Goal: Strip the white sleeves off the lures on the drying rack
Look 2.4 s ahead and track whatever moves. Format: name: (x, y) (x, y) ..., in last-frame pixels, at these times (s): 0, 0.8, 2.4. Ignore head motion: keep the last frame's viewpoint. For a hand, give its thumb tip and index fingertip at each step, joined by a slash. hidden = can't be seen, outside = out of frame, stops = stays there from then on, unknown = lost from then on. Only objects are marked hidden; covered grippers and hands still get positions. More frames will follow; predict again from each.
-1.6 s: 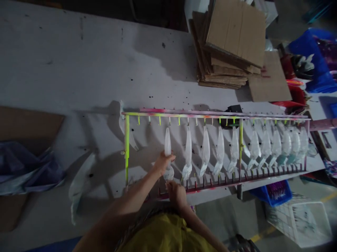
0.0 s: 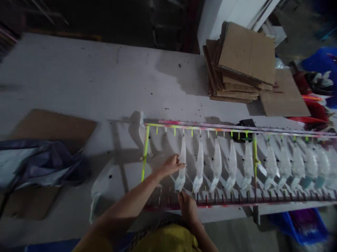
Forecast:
white-sleeved fishing lure: (143, 134) (80, 165) (161, 163)
right hand: (181, 194)/(178, 199) (157, 202)/(158, 202) (159, 198)/(161, 199)

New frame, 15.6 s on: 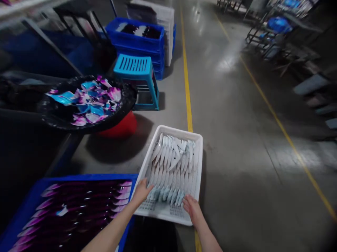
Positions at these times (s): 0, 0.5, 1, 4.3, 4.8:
left hand: (152, 184)/(149, 179) (162, 158)/(155, 153) (162, 156)/(158, 152) unknown
right hand: (188, 194)/(185, 195) (170, 162)/(171, 161) (171, 162)/(170, 162) unknown

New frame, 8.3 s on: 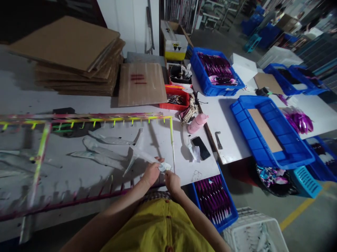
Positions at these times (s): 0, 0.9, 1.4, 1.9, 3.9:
white-sleeved fishing lure: (150, 158) (162, 148) (164, 148) stops
white-sleeved fishing lure: (135, 153) (135, 153) (135, 153) (130, 154) (147, 152)
left hand: (159, 164)/(160, 160) (167, 149)/(166, 152) (167, 146)/(165, 147) (135, 157)/(134, 152) (151, 157)/(151, 157)
right hand: (166, 175)/(165, 177) (168, 174)/(165, 179) (168, 173)/(164, 178) (149, 180)/(150, 181) (149, 178)/(150, 180)

